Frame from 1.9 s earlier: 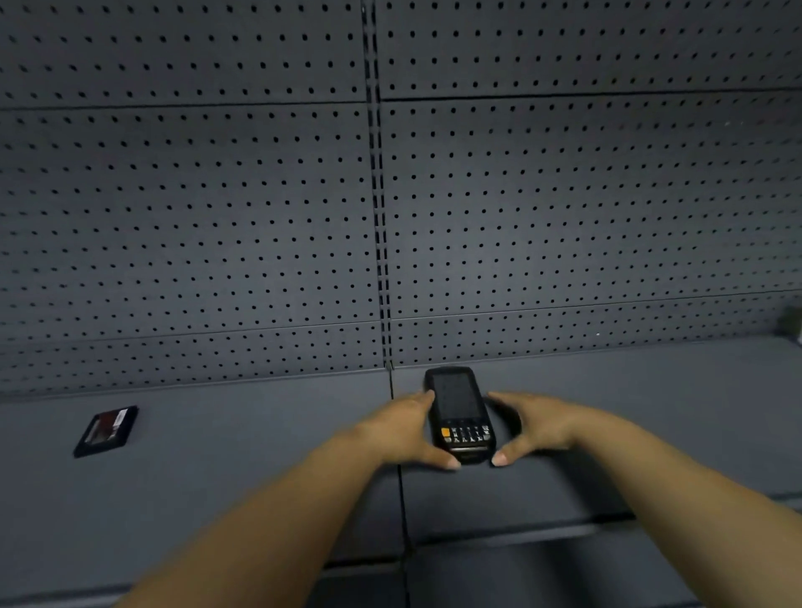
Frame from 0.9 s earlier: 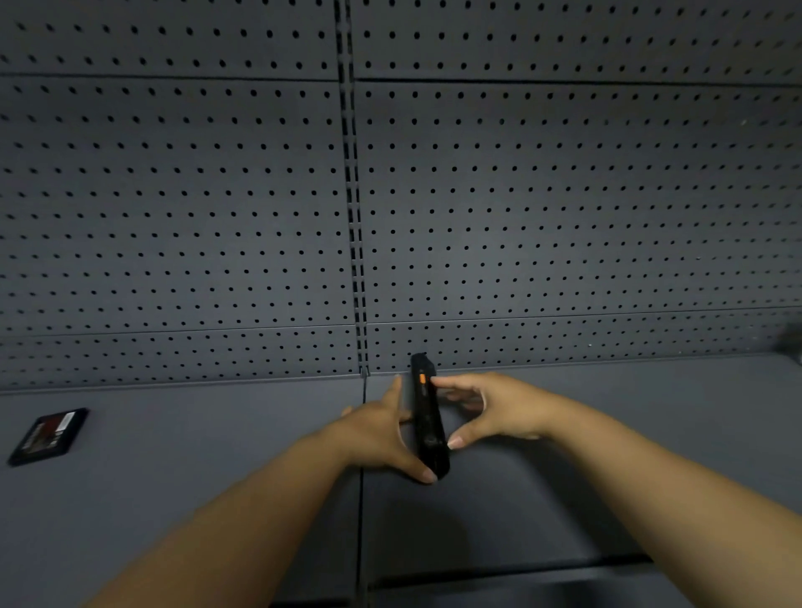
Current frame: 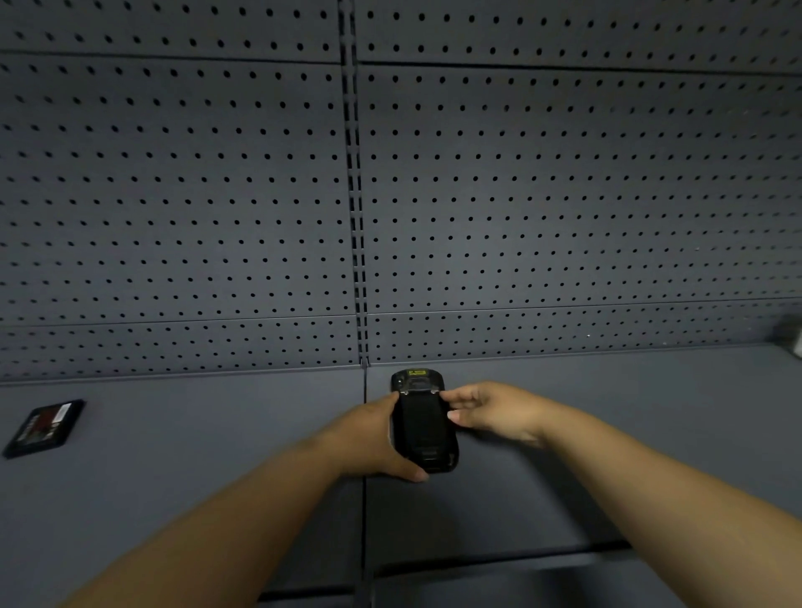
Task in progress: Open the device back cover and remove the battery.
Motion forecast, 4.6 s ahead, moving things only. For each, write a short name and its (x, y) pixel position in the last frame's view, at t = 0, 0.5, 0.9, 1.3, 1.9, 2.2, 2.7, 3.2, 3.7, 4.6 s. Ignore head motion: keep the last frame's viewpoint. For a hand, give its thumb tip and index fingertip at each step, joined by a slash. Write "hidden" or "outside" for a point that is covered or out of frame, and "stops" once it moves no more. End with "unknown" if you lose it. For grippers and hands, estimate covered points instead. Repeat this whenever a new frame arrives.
black back cover: (425, 422) (429, 426) (429, 426) (429, 426) (429, 426) (429, 426) (429, 425) (428, 424) (428, 420) (531, 423)
left hand: (425, 477)/(420, 401) (431, 486)/(424, 408) (431, 480)/(421, 408) (429, 476)/(417, 405) (399, 388)/(394, 389) (388, 385)/(393, 384) (393, 389)/(401, 388) (383, 404)/(402, 374) (381, 403)/(403, 376) (420, 428)/(407, 392)
right hand: (449, 420)/(438, 398) (444, 393)/(441, 386) (449, 385)/(454, 388) (443, 380)/(446, 384) (430, 445)/(440, 383) (431, 447)/(442, 384) (430, 450)/(429, 384) (424, 445)/(422, 389) (419, 432)/(422, 388) (514, 396)/(514, 393)

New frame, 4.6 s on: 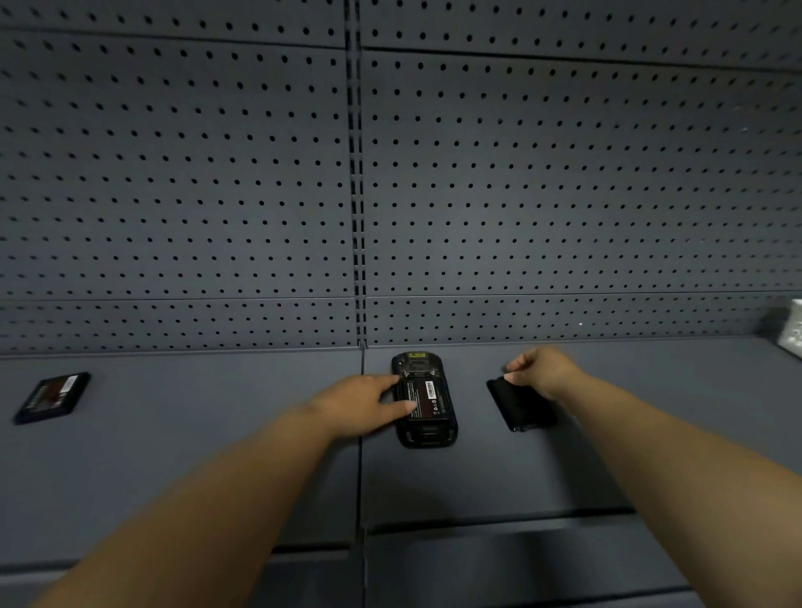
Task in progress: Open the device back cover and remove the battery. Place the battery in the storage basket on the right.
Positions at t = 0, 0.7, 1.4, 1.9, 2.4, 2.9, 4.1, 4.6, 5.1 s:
black battery with red and white label: (426, 399) (422, 400) (421, 381) (426, 365) (596, 325) (748, 345) outside outside outside
left hand: (415, 404)/(403, 371) (420, 445)/(403, 384) (420, 445)/(407, 386) (417, 436)/(407, 389) (522, 343)/(492, 330) (675, 369)/(631, 346) outside/(799, 348) outside/(794, 346) (792, 368)/(741, 347)
right hand: (506, 378)/(506, 376) (430, 418)/(430, 386) (418, 367)/(426, 368) (416, 361)/(446, 370) (580, 322)/(596, 324) (724, 343)/(729, 323) outside outside outside

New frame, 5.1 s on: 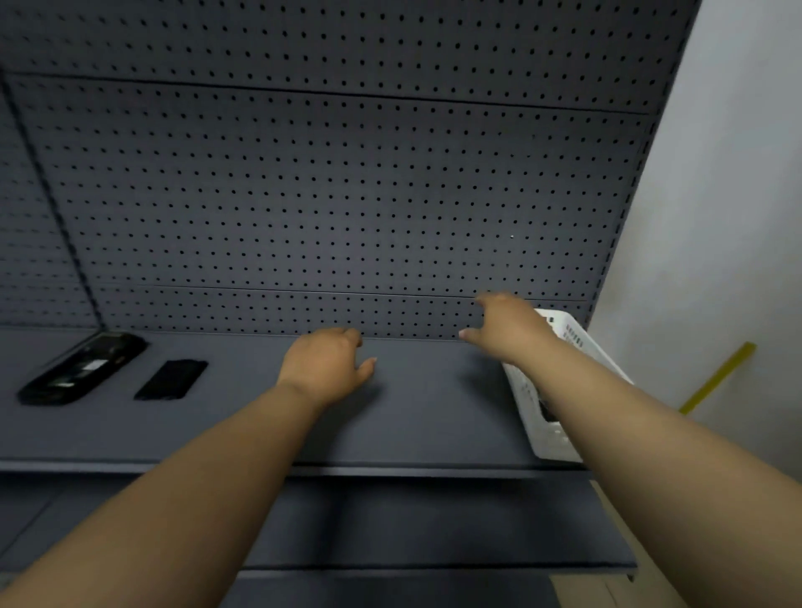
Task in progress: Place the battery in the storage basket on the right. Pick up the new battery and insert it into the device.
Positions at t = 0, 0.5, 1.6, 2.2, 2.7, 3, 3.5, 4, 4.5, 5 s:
left hand: (375, 354)/(357, 336) (190, 347)/(186, 324) (14, 347)/(21, 326) outside outside outside outside outside outside outside
right hand: (460, 329)/(478, 304) (241, 348)/(272, 305) (79, 346)/(123, 301) outside/(13, 284) outside outside outside outside outside outside

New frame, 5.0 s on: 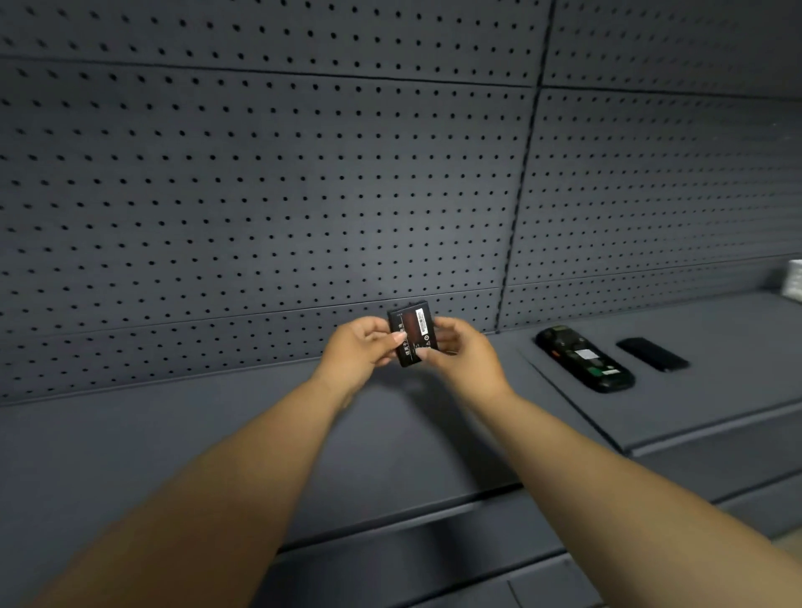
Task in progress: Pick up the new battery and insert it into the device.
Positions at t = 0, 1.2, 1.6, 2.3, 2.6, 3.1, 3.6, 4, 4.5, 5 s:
black battery with red and white label: (414, 333) (606, 354) (611, 360) (603, 351) (597, 353) (599, 353) (601, 348) (595, 354) stops
left hand: (402, 335)/(401, 334) (598, 355)/(580, 352) (612, 358)/(596, 361) (602, 356)/(581, 346) (601, 361)/(576, 347) (604, 356)/(587, 345) (603, 344)/(587, 336) (594, 358)/(577, 346) (592, 366)/(586, 360) (596, 363)/(583, 376)
right hand: (417, 353)/(427, 323) (611, 351)/(620, 350) (611, 352)/(622, 351) (600, 342)/(604, 343) (609, 362)/(592, 349) (608, 356)/(593, 348) (609, 349)/(597, 350) (605, 357)/(594, 351) (604, 367)/(600, 358) (611, 357)/(609, 367)

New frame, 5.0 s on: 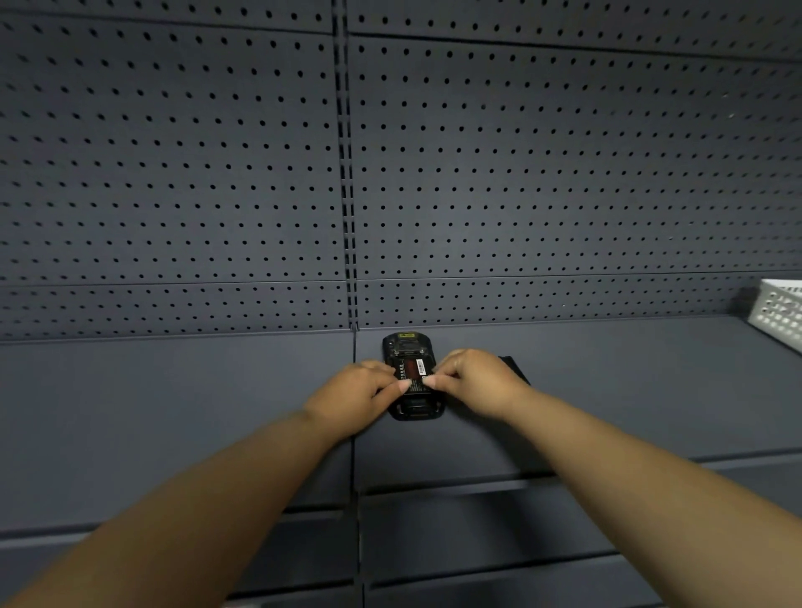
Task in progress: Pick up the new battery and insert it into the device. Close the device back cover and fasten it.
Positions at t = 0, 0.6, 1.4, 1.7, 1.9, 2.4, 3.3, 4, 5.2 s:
black back cover: (515, 371) (506, 377) (417, 353) (413, 361) (413, 363) (414, 367) (413, 372) stops
left hand: (403, 383)/(400, 394) (408, 373)/(400, 392) (402, 393)/(396, 342) (405, 421)/(409, 353) (405, 417)/(412, 357) (406, 416)/(415, 360) (408, 415)/(419, 366) (406, 418)/(417, 372) (408, 415)/(398, 347)
right hand: (424, 378)/(434, 388) (486, 399)/(499, 351) (421, 329)/(415, 324) (410, 340)/(403, 334) (414, 344)/(405, 336) (418, 354)/(418, 343) (415, 357)/(414, 347) (412, 358)/(419, 343) (415, 364)/(424, 345)

